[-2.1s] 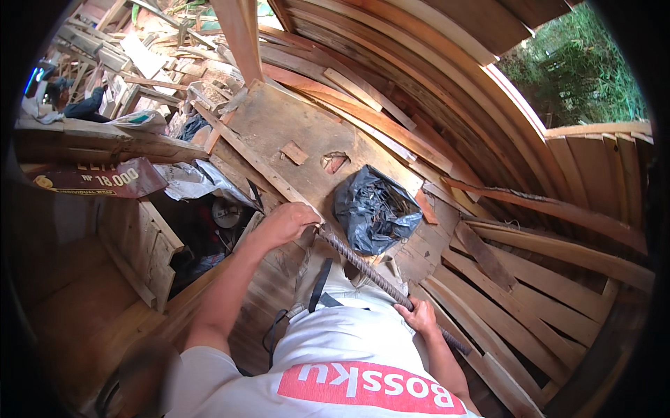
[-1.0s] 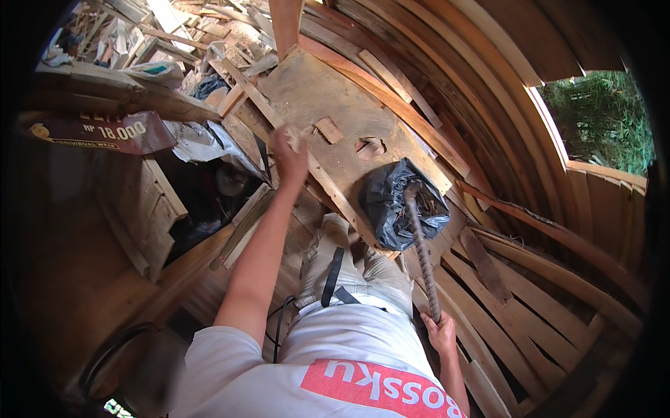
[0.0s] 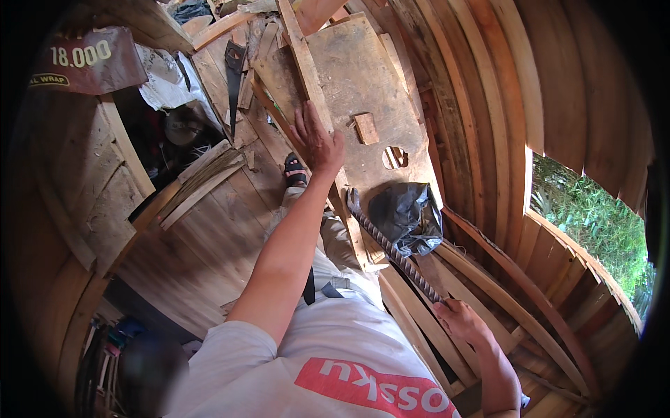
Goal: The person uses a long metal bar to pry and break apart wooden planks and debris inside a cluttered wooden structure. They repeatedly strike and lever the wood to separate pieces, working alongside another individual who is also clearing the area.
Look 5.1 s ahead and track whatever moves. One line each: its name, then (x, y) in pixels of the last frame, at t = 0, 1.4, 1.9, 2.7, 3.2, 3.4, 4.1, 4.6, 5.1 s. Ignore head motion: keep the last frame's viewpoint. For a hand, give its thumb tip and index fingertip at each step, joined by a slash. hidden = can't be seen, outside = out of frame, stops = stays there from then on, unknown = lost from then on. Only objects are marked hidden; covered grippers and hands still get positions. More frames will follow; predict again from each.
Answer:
ribbed metal crowbar: (415, 276) (406, 276) (391, 279) (377, 275) (374, 276) (370, 276) (367, 270) (376, 278) (403, 293)
long narrow wooden plank with nails: (325, 131) (318, 131) (316, 133) (299, 139) (292, 138) (291, 137) (288, 122) stops
left hand: (334, 131)/(308, 103) (324, 122)/(291, 99) (313, 89)/(283, 67) (303, 92)/(275, 67) (300, 90)/(272, 66) (302, 90)/(273, 65) (314, 111)/(302, 85) (348, 210)/(361, 205) (414, 235)/(424, 234)
right hand: (437, 305)/(444, 319) (423, 315)/(434, 318) (407, 324)/(420, 324) (399, 322)/(410, 326) (391, 316)/(401, 320) (382, 310)/(394, 315) (372, 288)/(380, 291) (382, 298)/(388, 300) (400, 314)/(404, 318)

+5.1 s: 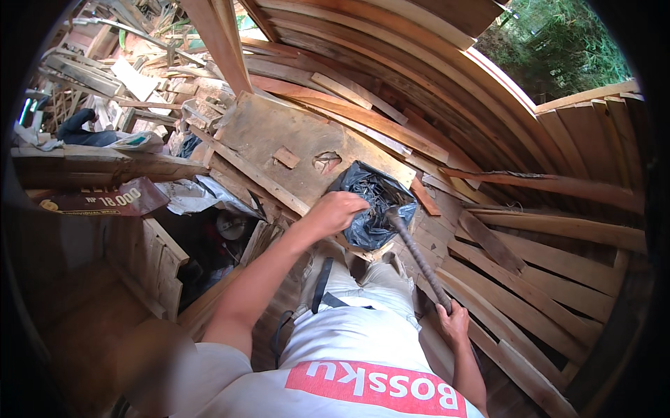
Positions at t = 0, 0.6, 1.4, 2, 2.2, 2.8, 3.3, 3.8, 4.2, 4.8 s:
ribbed metal crowbar: (433, 282) (396, 262) (365, 246) (356, 237) (358, 250) (347, 255) (346, 257) (347, 251) (358, 263) (355, 249)
long narrow wooden plank with nails: (272, 188) (273, 180) (297, 175) (299, 172) (299, 175) (291, 185) (288, 194) (276, 193) (279, 195) (294, 186)
left hand: (356, 212)/(367, 207) (259, 177)/(240, 171) (274, 170)/(244, 168) (276, 171)/(246, 168) (277, 171)/(245, 169) (256, 162)/(229, 152) (255, 163)/(231, 151) (254, 164)/(232, 150) (251, 162)/(229, 149) (258, 163)/(236, 149)
right hand: (438, 307)/(449, 311) (408, 298)/(425, 305) (376, 265)/(407, 273) (361, 257)/(393, 262) (366, 283)/(392, 287) (360, 294)/(386, 297) (360, 297)/(385, 301) (363, 286)/(378, 285) (382, 310)/(401, 316) (374, 279)/(404, 285)

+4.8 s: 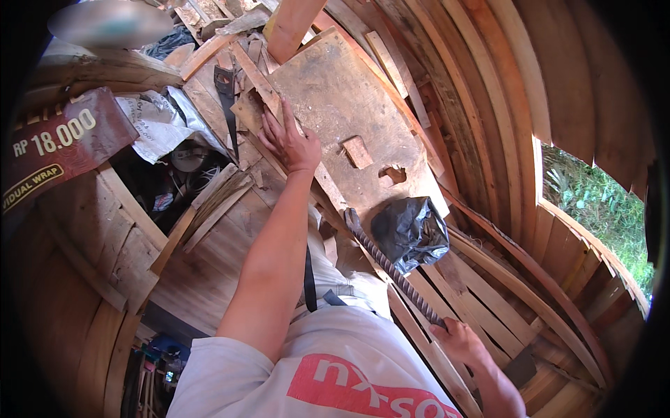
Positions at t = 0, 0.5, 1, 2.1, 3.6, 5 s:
ribbed metal crowbar: (406, 286) (419, 284) (394, 283) (373, 270) (386, 285) (371, 283)
right hand: (434, 328)/(445, 331) (441, 317)/(453, 326) (414, 332)/(425, 337) (387, 318)/(399, 323) (407, 333)/(415, 334) (388, 323)/(392, 322)

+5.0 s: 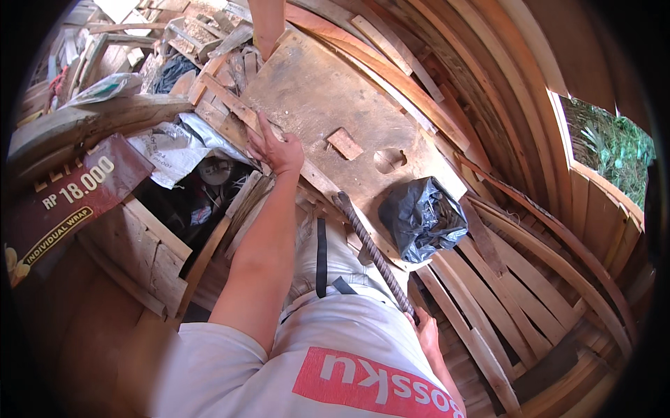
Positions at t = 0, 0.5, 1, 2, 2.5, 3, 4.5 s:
ribbed metal crowbar: (387, 274) (394, 272) (408, 263) (411, 266) (422, 277) (413, 259) (416, 283)
long narrow wooden plank with nails: (303, 167) (295, 156) (306, 170) (353, 113) (351, 121) (326, 99) (338, 161)
left hand: (286, 134)/(258, 110) (280, 136)/(247, 117) (311, 178)/(319, 172) (339, 161)/(323, 129) (353, 168)/(326, 141) (351, 164)/(317, 142) (360, 211)/(355, 213)
right hand: (404, 315)/(412, 313) (404, 316)/(410, 310) (407, 314)/(410, 310) (413, 326)/(415, 329) (437, 321)/(441, 329) (430, 315)/(435, 314) (426, 312)/(433, 312)

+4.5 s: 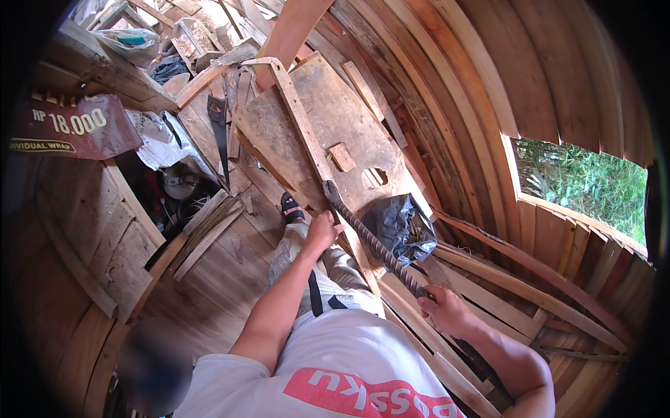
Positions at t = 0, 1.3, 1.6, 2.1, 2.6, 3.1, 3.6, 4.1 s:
ribbed metal crowbar: (406, 278) (374, 281) (369, 281) (363, 283) (364, 289) (366, 288) (364, 283) (372, 285)
long narrow wooden plank with nails: (325, 178) (304, 172) (303, 172) (300, 176) (300, 177) (302, 178) (303, 185) (328, 192)
left hand: (340, 226)/(334, 228) (281, 121)/(279, 105) (280, 122)/(280, 107) (276, 123)/(277, 109) (273, 122)/(274, 108) (276, 117)/(274, 105) (278, 110)/(259, 94) (328, 231)/(344, 219)
right hand: (420, 301)/(423, 305) (400, 321)/(405, 312) (396, 323)/(399, 317) (390, 325)/(393, 319) (382, 318)/(389, 317) (373, 305)/(382, 307) (371, 299)/(378, 299) (381, 304)/(388, 303)

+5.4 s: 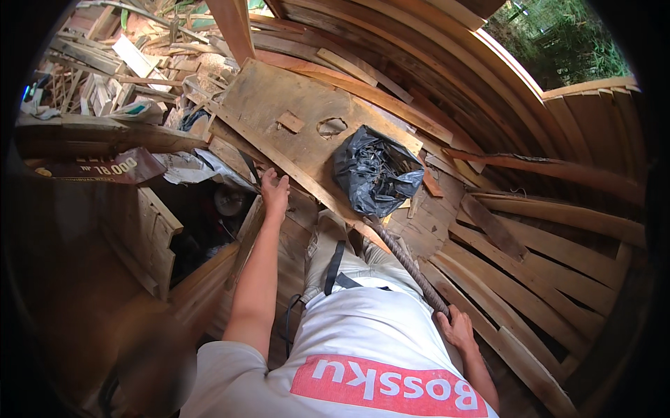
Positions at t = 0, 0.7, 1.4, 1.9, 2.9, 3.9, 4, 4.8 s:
ribbed metal crowbar: (421, 280) (412, 280) (412, 279) (392, 274) (401, 290) (402, 262) (404, 263) (443, 275)
left hand: (285, 176)/(274, 169) (303, 165)/(296, 173) (307, 165)/(297, 173) (276, 137)/(244, 138) (271, 141)/(246, 133) (265, 140)/(246, 130) (271, 154)/(266, 138) (365, 170)/(376, 157)
right hand: (439, 315)/(449, 315) (417, 300)/(435, 297) (417, 301)/(434, 294) (409, 305)/(424, 304) (406, 308)/(422, 310) (411, 278)/(427, 282) (411, 278)/(427, 282) (450, 301)/(461, 306)

